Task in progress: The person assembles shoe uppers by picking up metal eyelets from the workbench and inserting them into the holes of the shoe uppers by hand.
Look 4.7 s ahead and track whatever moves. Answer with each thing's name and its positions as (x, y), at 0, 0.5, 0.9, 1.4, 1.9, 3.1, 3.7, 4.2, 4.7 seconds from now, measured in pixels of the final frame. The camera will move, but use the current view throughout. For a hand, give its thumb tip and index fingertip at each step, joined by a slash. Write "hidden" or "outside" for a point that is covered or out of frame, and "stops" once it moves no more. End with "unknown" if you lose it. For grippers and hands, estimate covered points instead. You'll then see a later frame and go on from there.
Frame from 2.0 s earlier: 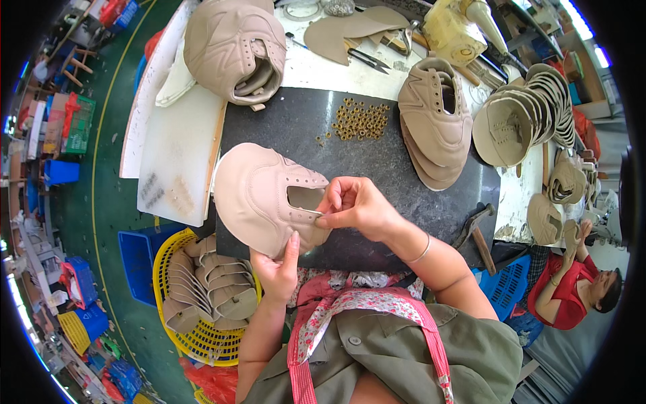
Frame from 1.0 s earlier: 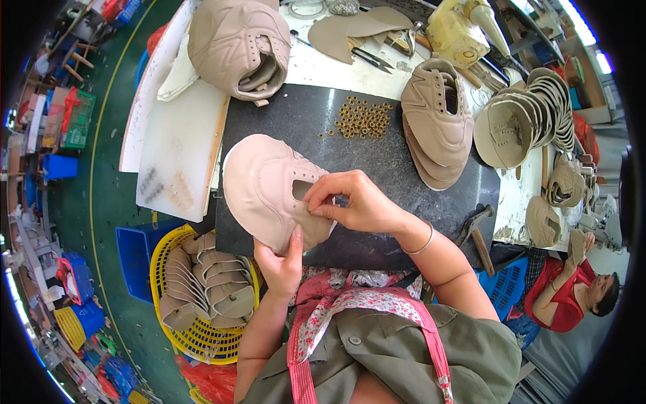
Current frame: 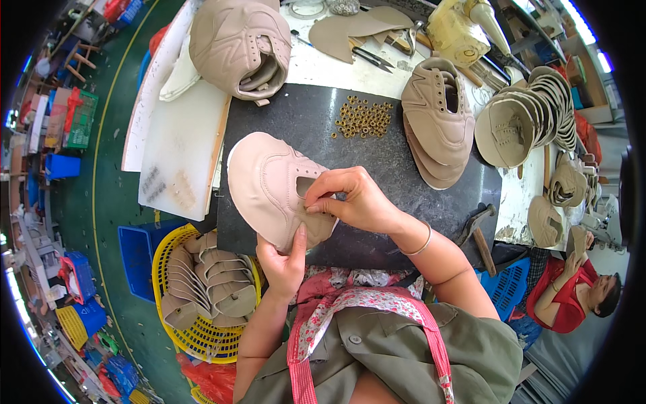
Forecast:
beige shoe upper: (277, 190) (279, 191) (277, 191) (278, 192) (285, 194) (290, 208) (303, 209) (310, 205) (310, 209)
left hand: (302, 227)/(282, 210) (299, 227)/(282, 211) (299, 230)/(279, 210) (306, 237)/(286, 213) (308, 234)/(296, 223) (282, 229)/(277, 188) (295, 225)/(285, 193) (304, 226)/(300, 199) (306, 222)/(299, 198)
right hand: (316, 207)/(314, 201) (335, 138)/(342, 128) (326, 176)/(323, 172) (302, 211)/(315, 198) (306, 213)/(317, 203) (373, 140)/(388, 137) (331, 198)/(327, 194) (333, 210)/(341, 196) (328, 198)/(336, 189)

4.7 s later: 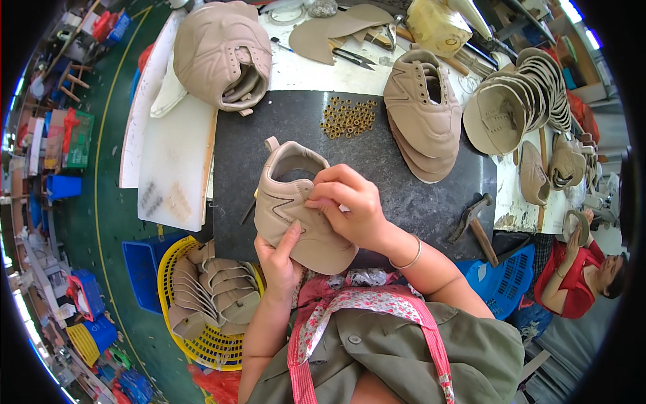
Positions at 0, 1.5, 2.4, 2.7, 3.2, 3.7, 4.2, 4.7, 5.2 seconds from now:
beige shoe upper: (298, 212) (299, 209) (302, 205) (304, 207) (301, 208) (299, 209) (298, 208) (298, 208) (318, 178)
right hand: (315, 200)/(321, 190) (318, 198)/(325, 187) (327, 187)/(321, 184) (318, 197)/(323, 191) (338, 142)/(343, 134) (327, 215)/(325, 212) (329, 145)/(335, 142) (333, 215)/(325, 215) (348, 197)/(366, 201)

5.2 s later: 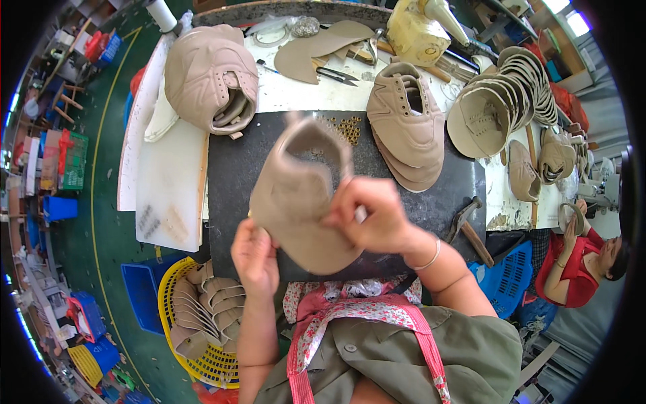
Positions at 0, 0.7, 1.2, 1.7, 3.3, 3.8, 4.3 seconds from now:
beige shoe upper: (303, 197) (218, 98) (205, 81) stops
beige shoe upper: (406, 111) (408, 106) (244, 188) (265, 210) (279, 208) (274, 207) (272, 212)
left hand: (261, 232)/(262, 216) (210, 130)/(187, 134) (249, 204)/(246, 190) (286, 234)/(279, 217) (304, 241)/(299, 230) (300, 238)/(297, 229) (296, 237)/(293, 228)
right hand: (336, 213)/(353, 215) (397, 135)/(401, 121) (323, 155)/(330, 151) (320, 155)/(326, 151) (338, 155)/(344, 150) (336, 222)/(332, 216) (339, 173)/(341, 163)

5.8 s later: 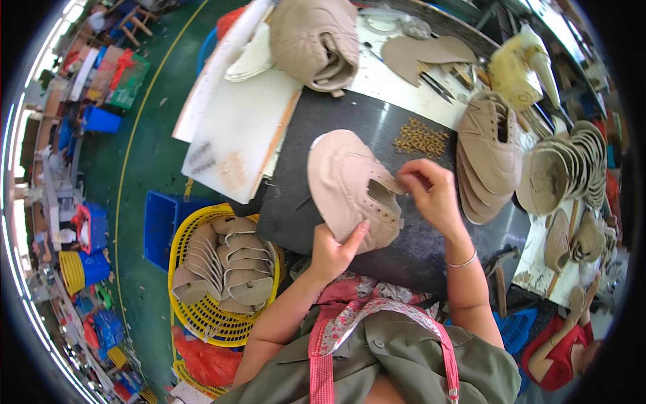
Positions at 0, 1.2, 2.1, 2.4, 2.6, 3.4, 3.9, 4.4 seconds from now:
beige shoe upper: (351, 192) (369, 186) (346, 205) (333, 217) (344, 216) (351, 215) (352, 215) (357, 214)
left hand: (367, 224)/(367, 220) (376, 221)/(374, 211) (267, 218)/(318, 196) (313, 225)/(319, 199) (329, 229)/(328, 202) (339, 235)/(334, 209) (340, 232)/(335, 207) (345, 237)/(340, 212)
right hand: (410, 178)/(409, 176) (411, 157)/(420, 155) (369, 238)/(377, 235) (388, 165)/(392, 162) (395, 150)/(396, 148) (386, 167)/(393, 164) (394, 187)/(395, 178) (374, 206)/(381, 198)

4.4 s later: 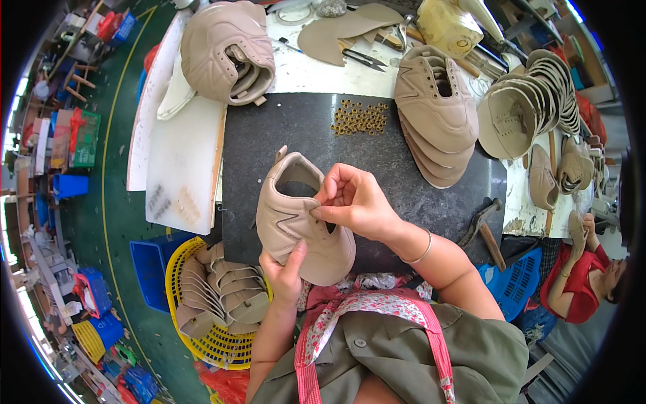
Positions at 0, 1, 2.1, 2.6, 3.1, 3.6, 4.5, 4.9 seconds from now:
left hand: (300, 245)/(290, 220) (301, 241)/(290, 216) (306, 234)/(297, 214) (295, 234)/(288, 210) (295, 232)/(288, 207) (295, 232)/(286, 207) (302, 236)/(292, 212) (305, 236)/(294, 212)
right hand: (316, 207)/(321, 197) (317, 202)/(322, 195) (330, 182)/(343, 179) (364, 134)/(375, 134) (375, 153)/(376, 151) (374, 161)/(373, 156) (330, 229)/(330, 220) (328, 227)/(340, 214)

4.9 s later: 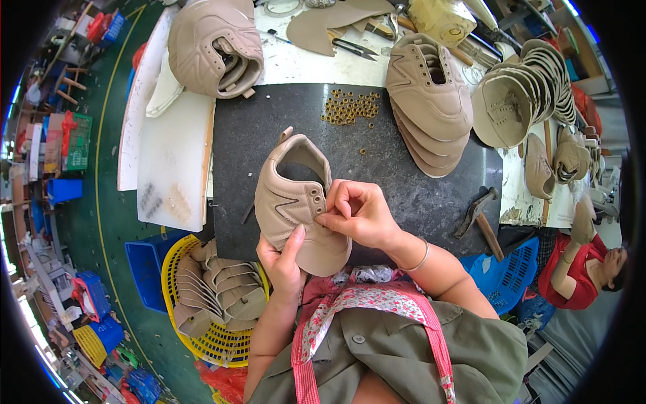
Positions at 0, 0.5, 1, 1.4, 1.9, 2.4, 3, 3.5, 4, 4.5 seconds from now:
beige shoe upper: (301, 206) (299, 207) (298, 209) (299, 208) (305, 209) (319, 221) (317, 222) (313, 220) (318, 223) (320, 221)
brass eyelet: (362, 151) (341, 182) (317, 217) (321, 225) hidden hidden hidden hidden hidden hidden
right hand: (320, 220)/(333, 207) (355, 157)/(362, 151) (331, 217)/(328, 213) (324, 229)/(333, 217) (319, 205)/(316, 199) (317, 221)/(318, 219) (315, 222)/(318, 216) (321, 225)/(322, 221) (323, 219)/(348, 214) (320, 195)/(336, 193)

